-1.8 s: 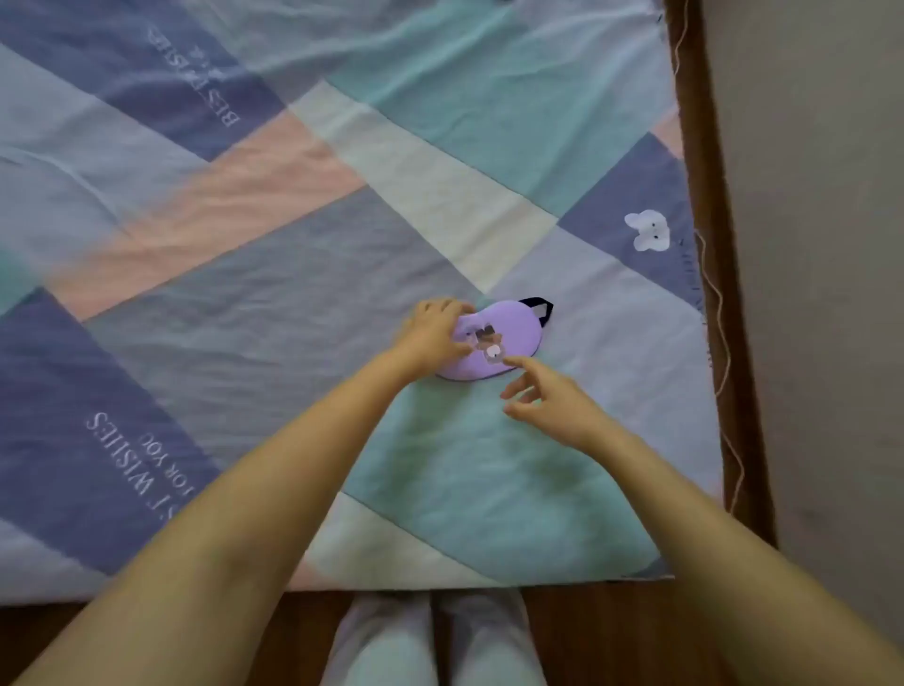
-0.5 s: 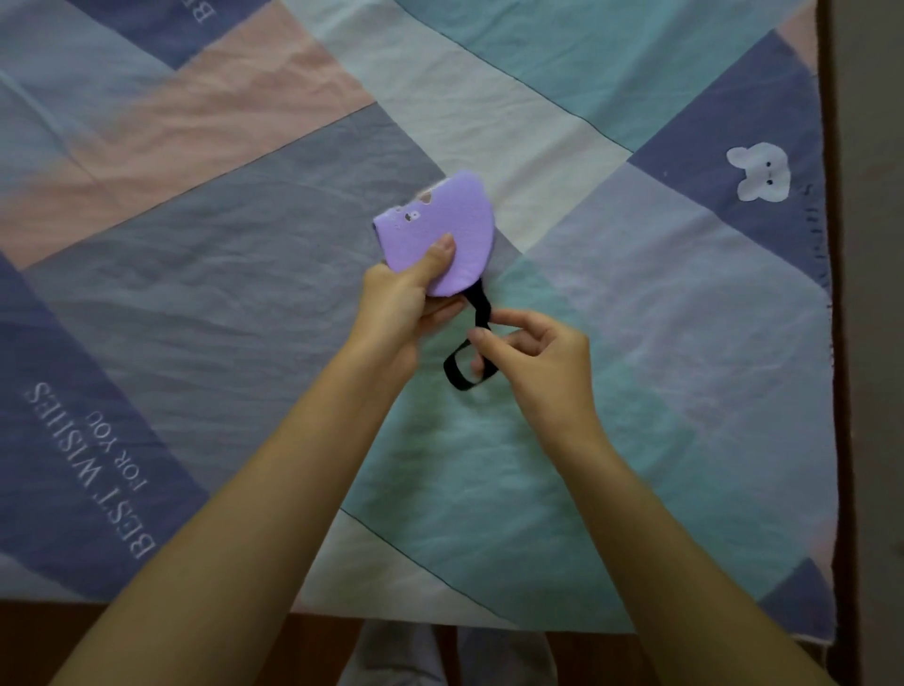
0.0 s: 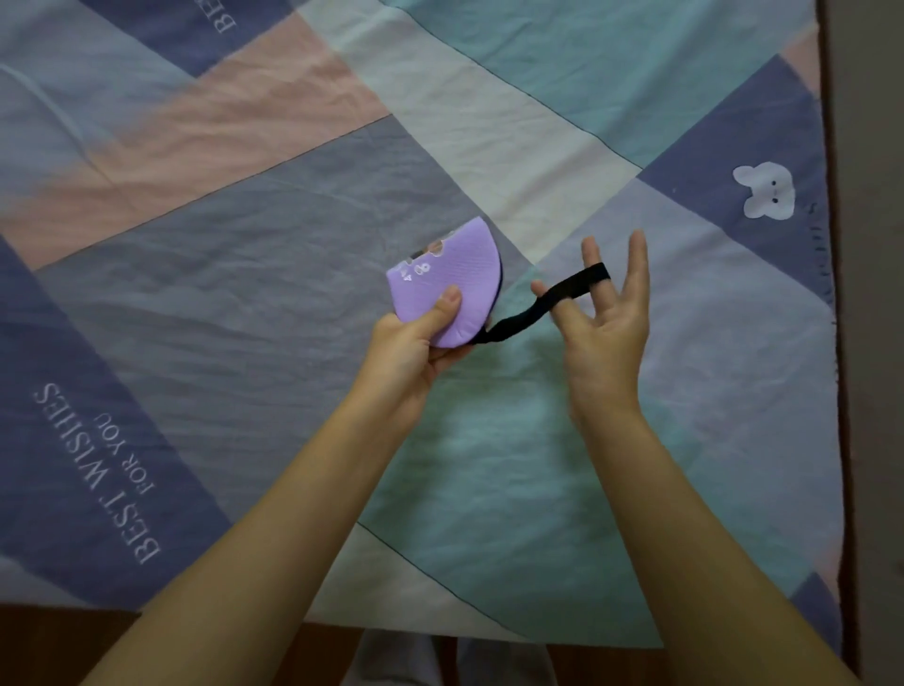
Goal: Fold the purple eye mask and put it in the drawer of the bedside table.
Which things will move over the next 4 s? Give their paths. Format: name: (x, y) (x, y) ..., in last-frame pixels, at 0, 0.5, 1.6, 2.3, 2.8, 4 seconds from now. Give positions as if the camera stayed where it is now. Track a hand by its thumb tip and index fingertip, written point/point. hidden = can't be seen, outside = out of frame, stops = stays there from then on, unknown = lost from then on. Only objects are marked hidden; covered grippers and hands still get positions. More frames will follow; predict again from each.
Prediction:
purple eye mask: (446, 279) (476, 343) (429, 365) hidden hidden hidden
left hand: (456, 294)/(462, 290) (484, 365)/(489, 332) (446, 397)/(437, 322) unknown
right hand: (551, 301)/(632, 232) (467, 363)/(584, 226) (447, 370)/(436, 359) unknown

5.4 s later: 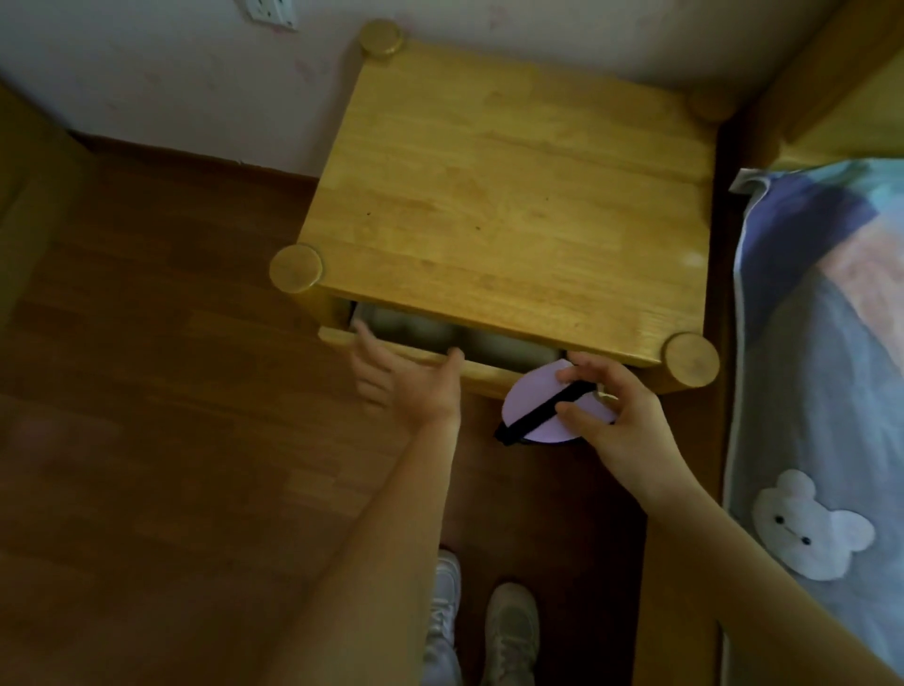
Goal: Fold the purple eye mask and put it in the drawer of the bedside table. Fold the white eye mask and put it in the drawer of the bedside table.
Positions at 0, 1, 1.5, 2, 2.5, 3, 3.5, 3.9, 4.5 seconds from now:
purple eye mask: (548, 403) (528, 386) (564, 392) (569, 401) (575, 410) stops
wooden bedside table drawer: (466, 362) (462, 394) (477, 386) (431, 369) stops
left hand: (460, 347)/(362, 325) (466, 362)/(438, 309) (514, 364)/(490, 345) (872, 413)/(893, 426) outside outside outside outside outside
right hand: (563, 406)/(567, 355) (533, 408)/(527, 366) (575, 426)/(570, 392) (892, 521)/(874, 484) outside outside outside outside outside

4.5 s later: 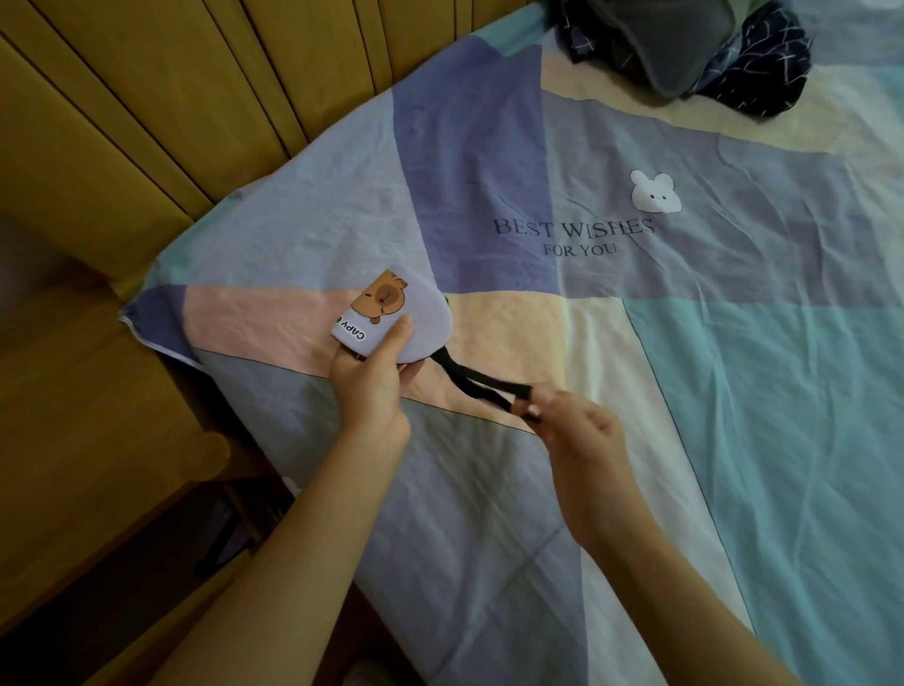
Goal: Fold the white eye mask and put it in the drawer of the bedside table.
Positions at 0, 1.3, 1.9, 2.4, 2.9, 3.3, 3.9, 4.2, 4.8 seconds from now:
white capybara eye mask: (394, 318) (440, 358) (517, 392) (506, 439) (436, 387) (394, 395) (173, 476) (28, 607) (118, 602)
left hand: (406, 319)/(387, 306) (451, 363)/(427, 348) (510, 397)/(507, 363) (482, 398)/(508, 400) (429, 393)/(413, 353) (376, 395)/(374, 358) (68, 525)/(52, 472) outside (16, 683)/outside
right hand: (531, 400)/(535, 433) (590, 380)/(616, 324) (493, 464)/(538, 360) (500, 429)/(505, 413) (435, 425)/(432, 365) (377, 436)/(360, 384) (172, 529)/(109, 497) (12, 665)/outside (103, 627)/(75, 623)

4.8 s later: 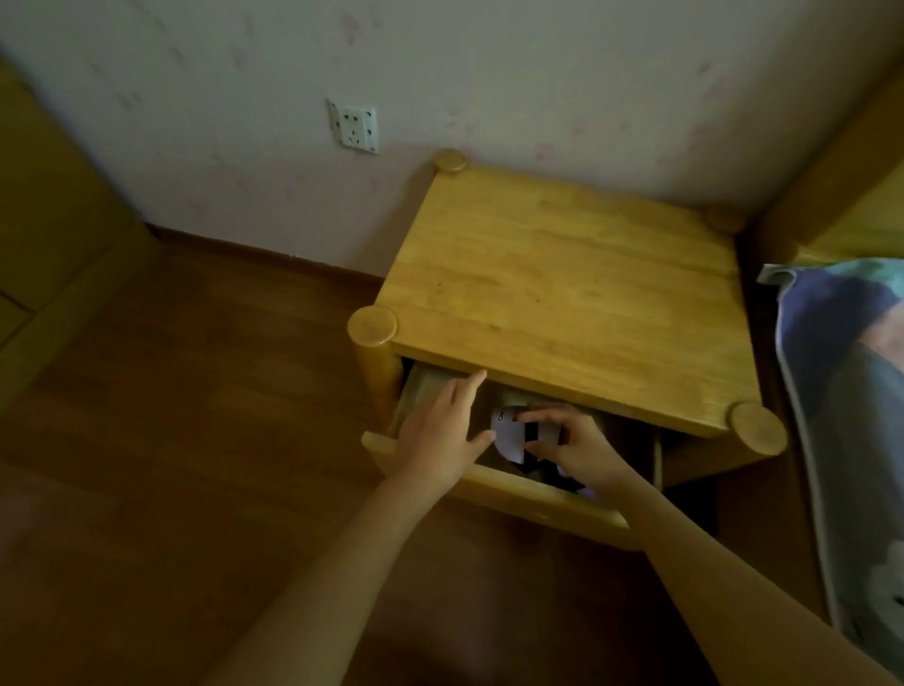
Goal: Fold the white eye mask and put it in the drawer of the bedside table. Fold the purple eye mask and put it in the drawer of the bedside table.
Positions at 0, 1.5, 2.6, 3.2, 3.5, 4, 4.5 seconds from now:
right hand: (528, 446)/(515, 421) outside unknown

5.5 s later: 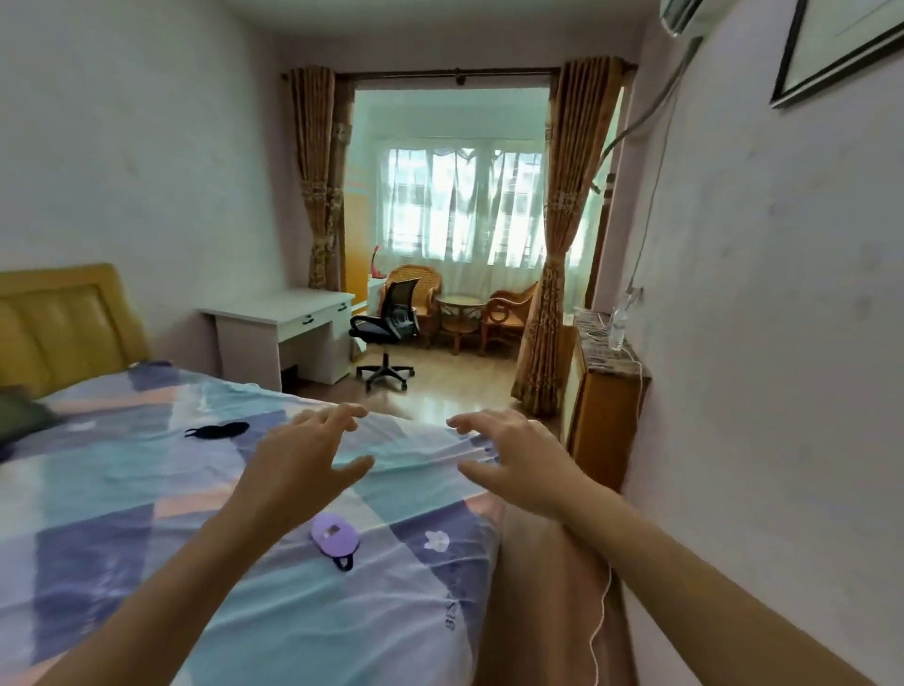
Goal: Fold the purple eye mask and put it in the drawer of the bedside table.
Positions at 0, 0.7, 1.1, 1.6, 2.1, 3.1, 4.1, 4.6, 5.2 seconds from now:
purple eye mask: (335, 536) (335, 536) (335, 536) (335, 536) (330, 537) (322, 528) (311, 537) (303, 525) (301, 524)
left hand: (378, 452)/(370, 403) (348, 445)/(333, 424) (333, 489)/(318, 469) (329, 516)/(315, 500) (328, 518)/(314, 509) (318, 519)/(315, 517) (307, 539)/(303, 539) (306, 529)/(298, 526) (301, 528)/(292, 527)
right hand: (453, 461)/(445, 421) (370, 432)/(360, 419) (346, 477)/(335, 465) (340, 514)/(330, 500) (337, 524)/(327, 506) (325, 521)/(319, 513) (343, 504)/(336, 509) (331, 533)/(330, 511) (333, 529)/(330, 522)

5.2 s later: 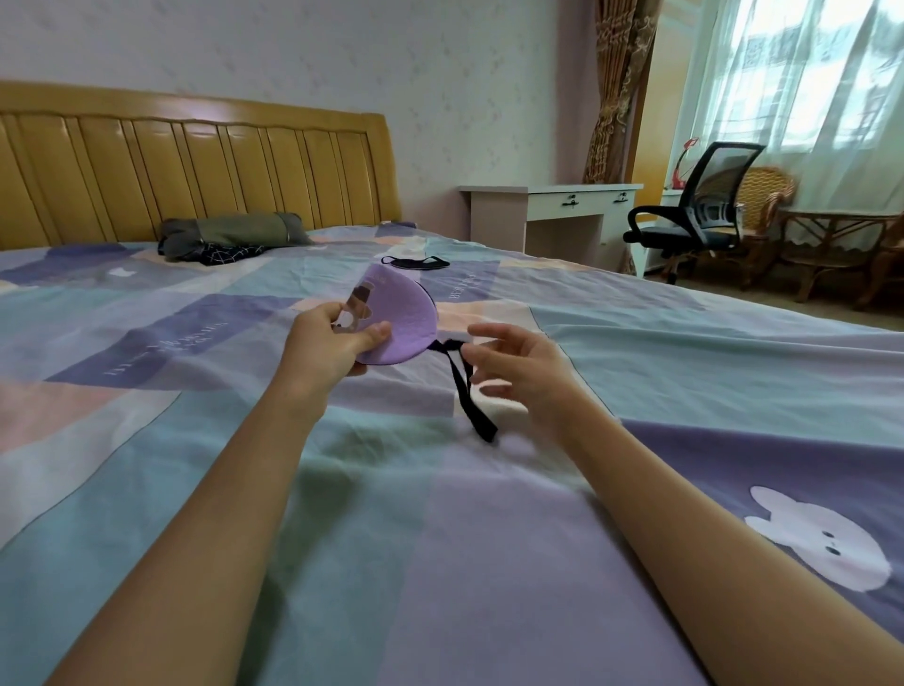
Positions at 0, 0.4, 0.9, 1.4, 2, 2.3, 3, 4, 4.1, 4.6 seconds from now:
purple eye mask: (393, 315) (386, 325) (409, 336) (392, 336) (426, 368) (445, 395) (440, 388) (442, 374) (444, 372) (465, 356)
left hand: (387, 320)/(372, 311) (384, 330)/(369, 319) (404, 345)/(393, 333) (386, 344)/(374, 331) (425, 383)/(418, 374) (443, 411)/(439, 401) (465, 341)/(447, 380) (438, 323)/(434, 318) (439, 322)/(433, 321) (441, 337)/(439, 332)
right hand: (462, 353)/(463, 338) (477, 333)/(500, 357) (460, 379)/(467, 341) (502, 336)/(477, 303) (448, 378)/(461, 324) (447, 396)/(453, 355) (443, 417)/(447, 352) (467, 361)/(455, 355) (469, 357)/(457, 354) (483, 346)/(485, 331)

